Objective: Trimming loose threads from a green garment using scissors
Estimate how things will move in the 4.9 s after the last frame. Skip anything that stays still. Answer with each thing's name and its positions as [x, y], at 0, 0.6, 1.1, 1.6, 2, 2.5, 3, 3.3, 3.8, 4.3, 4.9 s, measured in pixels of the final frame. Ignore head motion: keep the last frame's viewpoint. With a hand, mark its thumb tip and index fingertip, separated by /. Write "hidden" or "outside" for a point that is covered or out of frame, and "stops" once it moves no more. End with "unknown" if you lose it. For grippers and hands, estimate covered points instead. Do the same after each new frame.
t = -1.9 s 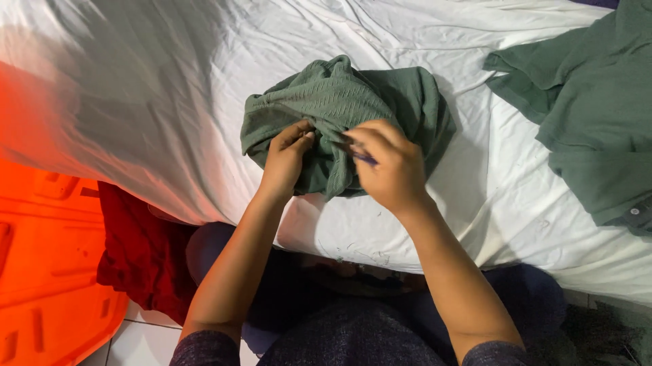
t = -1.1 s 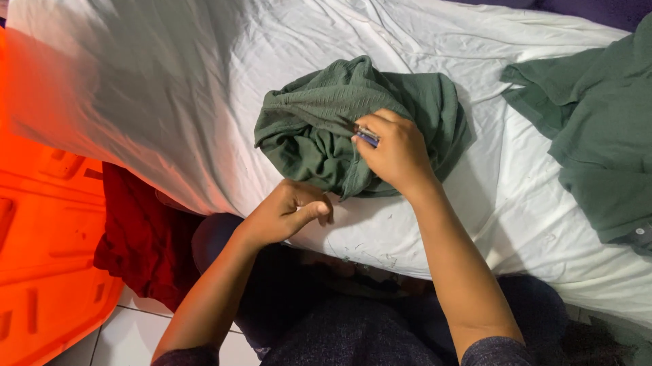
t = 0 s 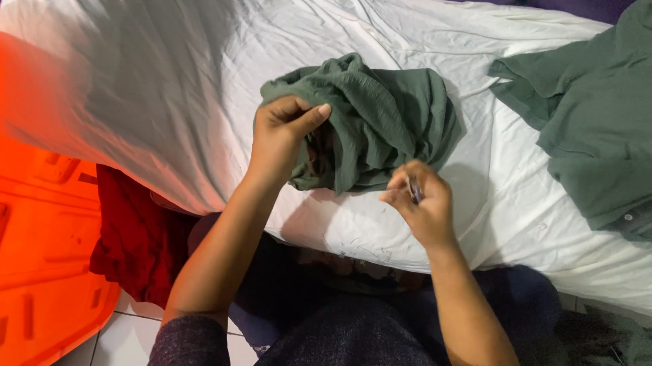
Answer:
green crinkled shirt: [362, 122] [394, 112] [378, 128] [367, 144] [366, 143] [365, 138] [371, 139] [372, 138] [362, 138] [368, 130] [367, 133]
purple-handled thread snips: [413, 187] [649, 112] [527, 69] [457, 164] [464, 145] [455, 137] [441, 156] [431, 150] [415, 140] [448, 136] [450, 139]
left hand: [324, 105]/[314, 119] [342, 100]/[334, 85] [301, 92]/[293, 97] [344, 126]/[345, 92] [303, 161]/[311, 146] [364, 183]/[388, 160] [372, 187]/[389, 179] [366, 167]/[376, 157] [396, 194]/[408, 176] [416, 157]/[407, 137] [408, 156]/[408, 154]
right hand: [382, 186]/[389, 188] [571, 115]/[608, 113] [493, 70]/[501, 66] [443, 158]/[446, 161] [445, 134]/[469, 128] [440, 135]/[451, 130] [423, 143]/[421, 149] [439, 240]/[447, 252] [406, 143]/[417, 137] [432, 139]/[432, 143] [435, 142]/[435, 146]

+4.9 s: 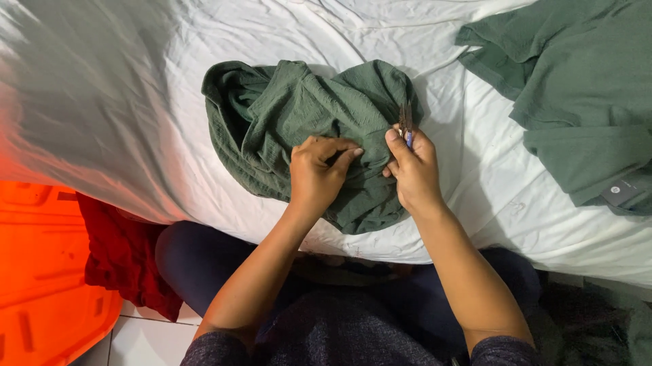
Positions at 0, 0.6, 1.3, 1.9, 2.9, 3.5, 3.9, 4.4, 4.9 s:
green crinkled shirt: [314, 127] [314, 143] [319, 142] [318, 147] [313, 144] [316, 145] [319, 132] [328, 138] [321, 130]
purple-handled thread snips: [405, 125] [405, 123] [407, 105] [405, 110] [400, 125] [419, 155] [415, 163] [561, 133] [411, 159]
left hand: [356, 149]/[356, 147] [305, 251]/[295, 248] [281, 87]/[287, 79] [270, 104]/[288, 109] [292, 176]/[265, 124] [294, 128]/[313, 139] [314, 136]/[329, 147] [335, 152]/[325, 169] [330, 148]/[333, 176]
right hand: [390, 130]/[391, 133] [379, 132]/[391, 131] [386, 105]/[389, 107] [366, 112]/[385, 114] [382, 134]/[377, 132] [382, 149]/[401, 147] [394, 155]/[397, 150] [508, 144]/[521, 139] [380, 164]/[391, 162]

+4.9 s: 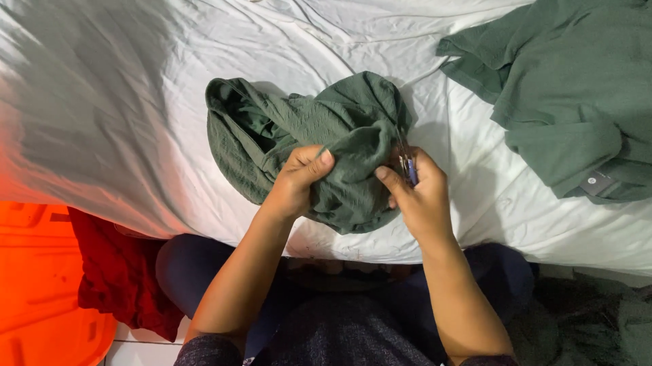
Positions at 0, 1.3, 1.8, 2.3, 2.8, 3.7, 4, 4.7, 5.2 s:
green crinkled shirt: [321, 137] [341, 137] [360, 150] [354, 152] [360, 153] [360, 156] [369, 149] [363, 160] [350, 164]
purple-handled thread snips: [406, 161] [388, 165] [438, 162] [436, 143] [447, 174] [417, 145] [353, 192] [406, 164] [380, 167]
left hand: [331, 153]/[335, 180] [334, 170]/[334, 176] [313, 170]/[309, 149] [288, 197]/[292, 179] [304, 142]/[306, 148] [328, 172]/[319, 156] [320, 149]/[318, 148] [314, 160]/[295, 146] [287, 124]/[299, 135]
right hand: [378, 166]/[387, 165] [370, 169]/[370, 147] [418, 156]/[427, 155] [410, 146]/[419, 152] [419, 157]/[434, 162] [384, 141]/[399, 145] [325, 193]/[356, 185] [386, 170]/[385, 168] [362, 158]/[366, 159]

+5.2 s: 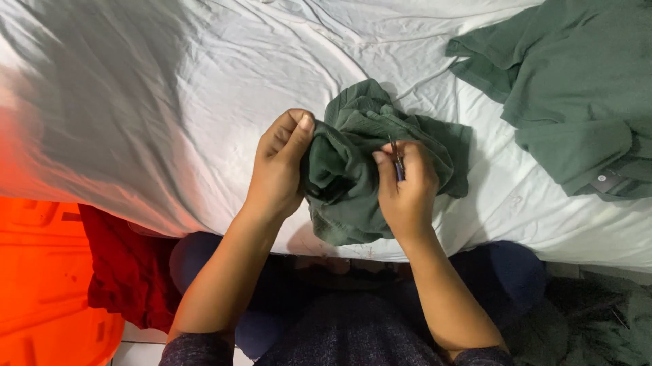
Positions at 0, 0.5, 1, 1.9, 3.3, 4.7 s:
green crinkled shirt: [367, 158] [362, 165] [375, 140] [381, 77] [357, 68] [360, 104]
purple-handled thread snips: [396, 161] [410, 138] [377, 153] hidden [427, 150] [564, 179]
left hand: [306, 119]/[317, 129] [299, 123]/[283, 109] [337, 175]/[324, 151] outside [320, 162]/[316, 140] [198, 136]/[190, 114]
right hand: [378, 152]/[382, 153] [390, 143]/[386, 149] [353, 155]/[349, 151] outside [408, 171]/[422, 141] [537, 164]/[529, 155]

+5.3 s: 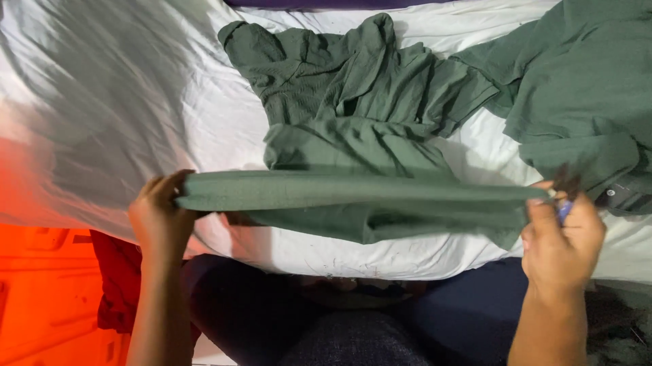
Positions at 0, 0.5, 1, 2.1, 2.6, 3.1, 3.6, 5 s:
green crinkled shirt: [357, 142] [349, 83] [347, 70] [338, 120] [342, 117] [339, 118] [339, 116] [342, 110]
purple-handled thread snips: [562, 195] [543, 20] [555, 90] [528, 145] [510, 154] [483, 157] [450, 172] [466, 158]
left hand: [188, 197]/[192, 172] [119, 77]/[149, 62] [174, 124]/[179, 122] [194, 182]/[194, 174] [206, 192]/[213, 184] [220, 181]/[227, 161] [238, 201]/[262, 168] [207, 167]/[211, 150]
right hand: [525, 200]/[529, 192] [512, 45]/[513, 54] [508, 90]/[533, 68] [499, 169]/[497, 150] [492, 173]/[486, 163] [466, 168]/[472, 153] [433, 188]/[448, 159] [454, 155]/[462, 153]

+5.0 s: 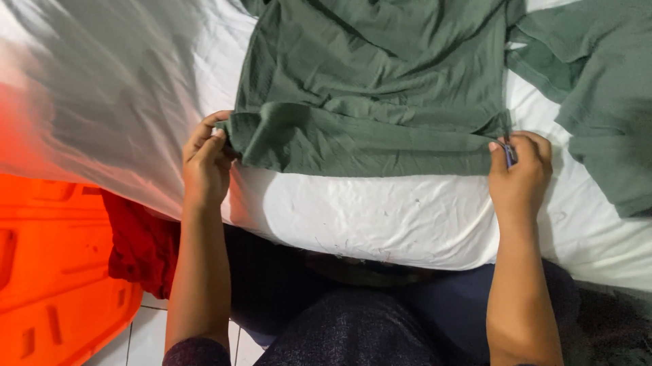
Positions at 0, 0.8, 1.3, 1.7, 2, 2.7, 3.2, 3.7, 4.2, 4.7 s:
green crinkled shirt: [375, 81] [368, 78] [355, 86] [359, 98] [359, 98] [359, 92] [362, 92] [363, 108] [365, 102] [371, 105]
purple-handled thread snips: [507, 149] [337, 140] [339, 163] [348, 188] [351, 187] [396, 167] [390, 171] [389, 224] [457, 150] [492, 135]
left hand: [220, 134]/[225, 115] [233, 137]/[235, 121] [258, 148]/[253, 133] [299, 185]/[270, 155] [293, 188]/[275, 156] [251, 171]/[235, 166] [247, 173]/[246, 173] [275, 179]/[272, 171] [285, 172]/[287, 172] [260, 133]/[264, 137]
right hand: [493, 143]/[504, 143] [321, 143]/[325, 129] [318, 162]/[327, 156] [325, 193]/[334, 189] [331, 190]/[334, 184] [384, 157]/[389, 147] [387, 166]/[388, 162] [387, 215]/[378, 204] [469, 157]/[461, 144] [480, 138]/[479, 133]

